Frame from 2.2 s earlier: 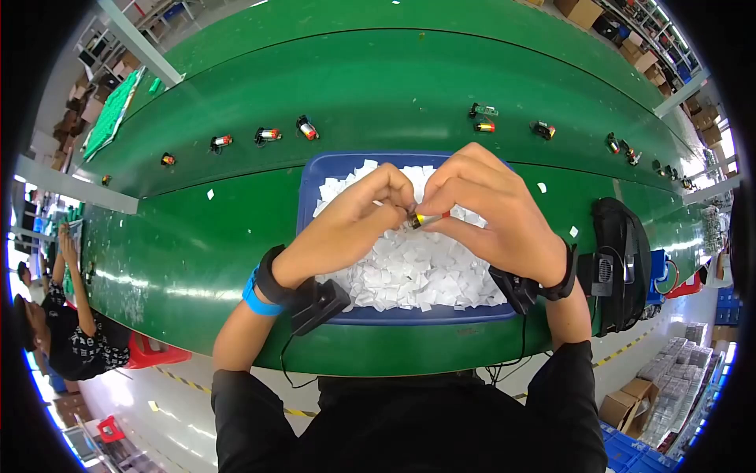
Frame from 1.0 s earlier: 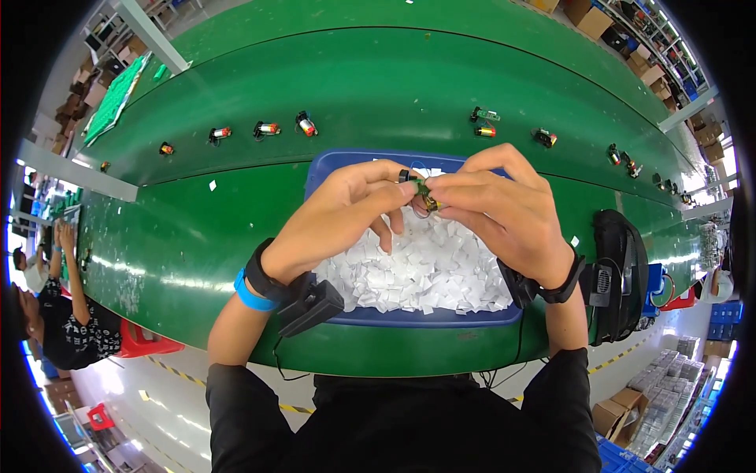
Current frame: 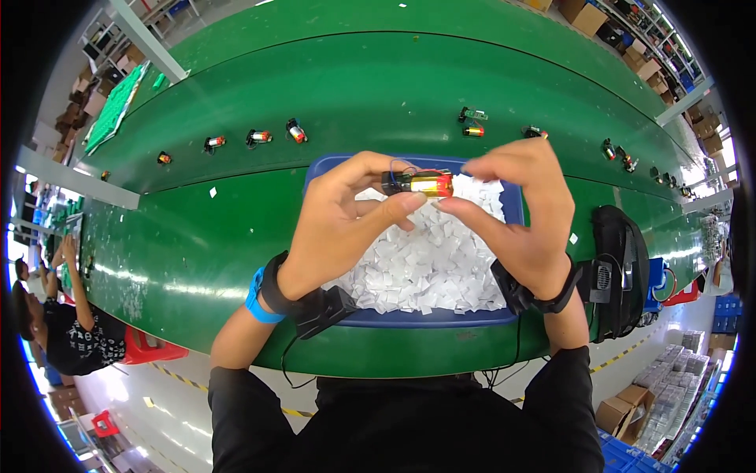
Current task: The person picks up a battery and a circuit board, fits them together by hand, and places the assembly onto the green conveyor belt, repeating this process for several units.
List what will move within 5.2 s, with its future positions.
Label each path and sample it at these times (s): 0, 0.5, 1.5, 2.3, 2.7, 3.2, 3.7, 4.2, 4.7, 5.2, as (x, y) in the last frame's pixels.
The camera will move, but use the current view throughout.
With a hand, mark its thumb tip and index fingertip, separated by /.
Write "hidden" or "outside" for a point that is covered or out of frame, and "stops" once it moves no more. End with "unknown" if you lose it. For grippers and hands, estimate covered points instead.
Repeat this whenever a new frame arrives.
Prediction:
battery and circuit board assembly: (419, 183) (441, 194) (469, 204) (485, 209) (438, 152) (344, 117) stops
battery and circuit board assembly: (474, 123) (474, 123) (474, 123) (474, 123) (474, 123) (464, 124) (439, 187) (452, 212) (445, 196) (441, 187)
left hand: (417, 201)/(415, 173) (421, 214)/(415, 168) (429, 227)/(440, 190) (450, 217)/(455, 207) (424, 155)/(424, 157) (351, 90)/(343, 88) (417, 177)/(425, 159) (431, 186)/(442, 178) (432, 195)/(434, 172) (409, 166)/(409, 156)
right hand: (454, 202)/(466, 178) (447, 205)/(443, 194) (453, 220)/(442, 212) (457, 229)/(455, 203) (462, 200)/(455, 159) (464, 119)/(472, 120) (463, 187)/(468, 182) (474, 209)/(471, 210) (461, 206)/(467, 207) (464, 204)/(468, 196)

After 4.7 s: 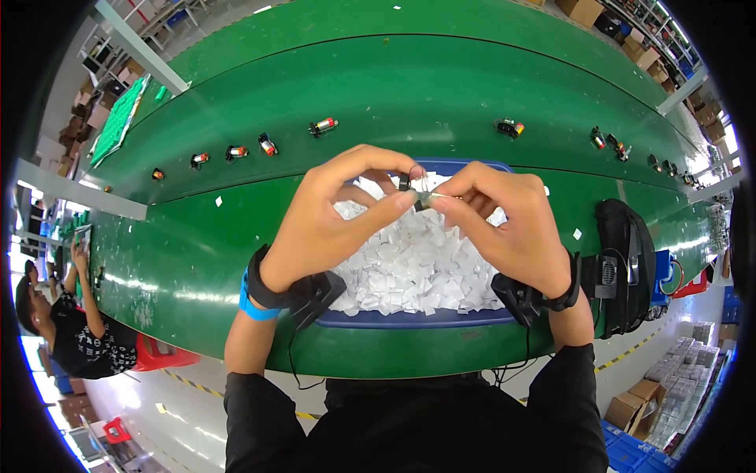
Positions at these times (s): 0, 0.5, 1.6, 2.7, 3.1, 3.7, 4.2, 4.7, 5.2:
battery and circuit board assembly: (421, 196) (417, 190) (410, 188) (422, 197) (415, 200) (415, 201) (418, 178) (430, 193) (434, 201)
left hand: (410, 196)/(412, 174) (385, 171)/(387, 161) (399, 208)/(399, 188) (409, 218)/(411, 185) (410, 187)/(418, 169) (425, 223)/(433, 190) (420, 201)/(419, 161) (423, 215)/(418, 169) (412, 208)/(428, 181)
right hand: (440, 205)/(447, 205) (444, 203)/(447, 195) (442, 200)/(449, 189) (440, 202)/(440, 174) (445, 215)/(438, 202) (455, 210)/(449, 199) (457, 208)/(467, 182) (454, 203)/(447, 185) (451, 207)/(432, 198)

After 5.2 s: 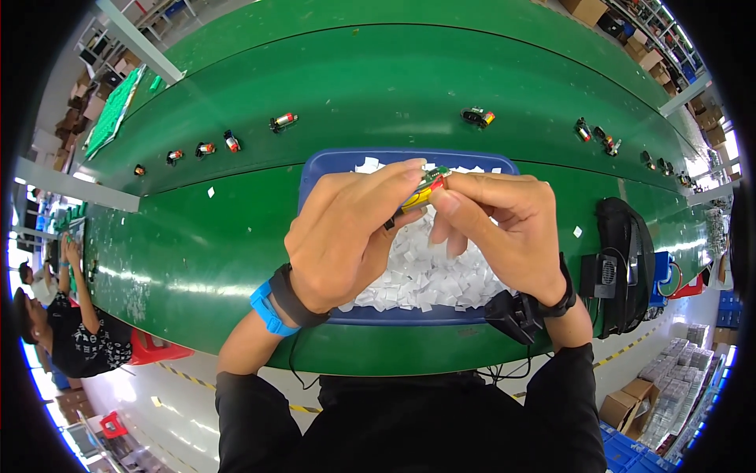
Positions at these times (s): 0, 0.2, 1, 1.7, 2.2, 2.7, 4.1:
battery and circuit board assembly: (419, 193) (411, 190) (392, 179) (338, 114) (319, 118) (282, 127) (282, 127)
battery and circuit board assembly: (478, 117) (478, 117) (478, 117) (478, 117) (460, 125) (357, 160) (409, 183)
left hand: (399, 201)/(415, 171) (405, 207)/(411, 169) (399, 196)/(386, 152) (344, 114)/(339, 119) (320, 124)/(329, 123) (375, 150)/(378, 143) (405, 208)/(396, 182)
right hand: (440, 200)/(420, 190) (438, 208)/(426, 194) (441, 237)/(427, 179) (470, 91)/(463, 84) (462, 112)/(469, 114) (428, 153)/(438, 154) (437, 197)/(444, 190)

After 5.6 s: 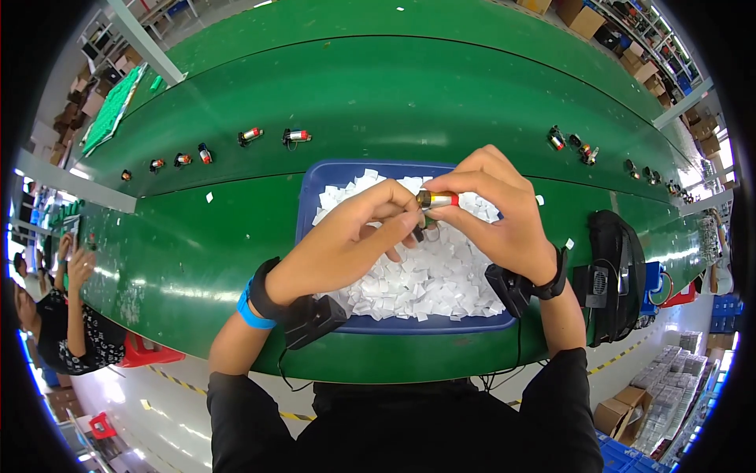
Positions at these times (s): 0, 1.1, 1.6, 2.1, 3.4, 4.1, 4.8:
battery and circuit board assembly: (431, 209) (406, 228) (413, 214) (413, 211) (421, 198) (422, 221) (428, 231)
left hand: (412, 227)/(415, 221) (395, 195)/(423, 210) (409, 230)/(422, 208) (406, 236)/(421, 199) (414, 222)/(419, 173) (403, 239)/(423, 191) (407, 259)/(423, 206)
right hand: (439, 211)/(437, 188) (439, 244)/(435, 237) (446, 237)/(442, 228) (449, 238)/(446, 228) (453, 240)/(471, 212) (447, 237)/(439, 214) (451, 239)/(450, 250)

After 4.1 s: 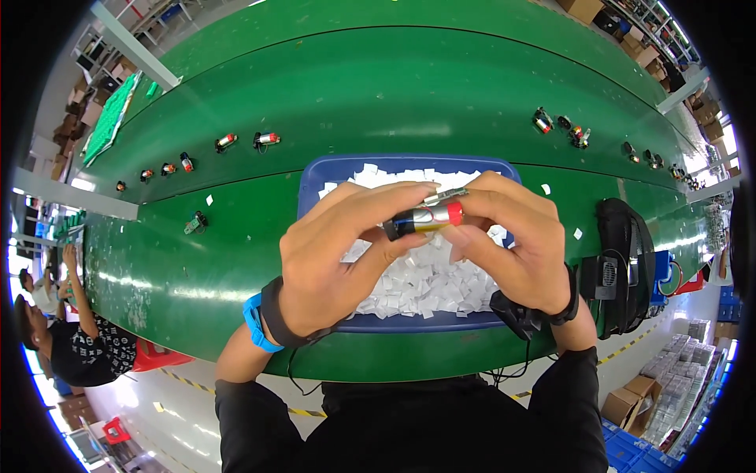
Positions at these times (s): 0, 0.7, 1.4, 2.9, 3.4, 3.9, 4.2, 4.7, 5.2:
battery and circuit board assembly: (425, 216) (432, 226) (418, 203) (419, 192) (282, 117) stops
battery and circuit board assembly: (195, 222) (195, 222) (195, 222) (195, 222) (205, 218) (212, 215) (304, 172) (607, 180) (510, 188)
left hand: (405, 237)/(422, 186) (410, 258)/(424, 202) (411, 226)/(420, 194) (411, 188)/(416, 209) (257, 141)/(250, 145) (208, 225)/(197, 211) (270, 178)/(269, 174) (454, 175)/(460, 156) (442, 211)/(438, 166)
right hand: (451, 233)/(442, 210) (455, 237)/(455, 247) (447, 233)/(465, 216) (447, 221)/(437, 211) (451, 248)/(440, 229) (479, 360)/(460, 441) (469, 362)/(487, 350) (475, 207)/(501, 172) (480, 203)/(481, 180)

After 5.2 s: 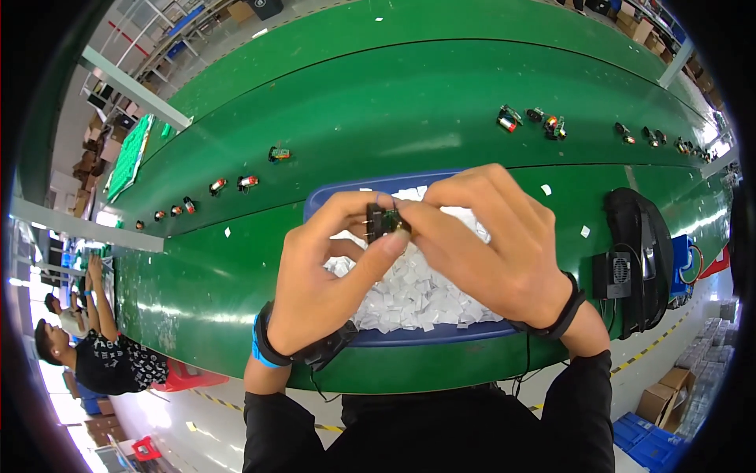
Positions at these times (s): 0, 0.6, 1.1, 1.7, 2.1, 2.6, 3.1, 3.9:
battery and circuit board assembly: (386, 222) (405, 226) (404, 231) (412, 235) (419, 259) (403, 256) (366, 138) (314, 172)
battery and circuit board assembly: (508, 119) (508, 119) (508, 119) (508, 119) (508, 119) (508, 119) (508, 119) (414, 275)
left hand: (392, 238)/(389, 196) (405, 252)/(400, 210) (407, 255)/(382, 202) (414, 257)/(405, 209) (415, 270)/(417, 224) (418, 276)/(421, 256) (392, 141)/(375, 152) (393, 272)/(390, 239)
right hand: (437, 225)/(422, 206) (450, 243)/(429, 226) (433, 256)/(443, 219) (429, 259)/(440, 228) (432, 284)/(451, 249) (429, 275)/(429, 253) (475, 119)/(478, 102) (445, 248)/(447, 233)

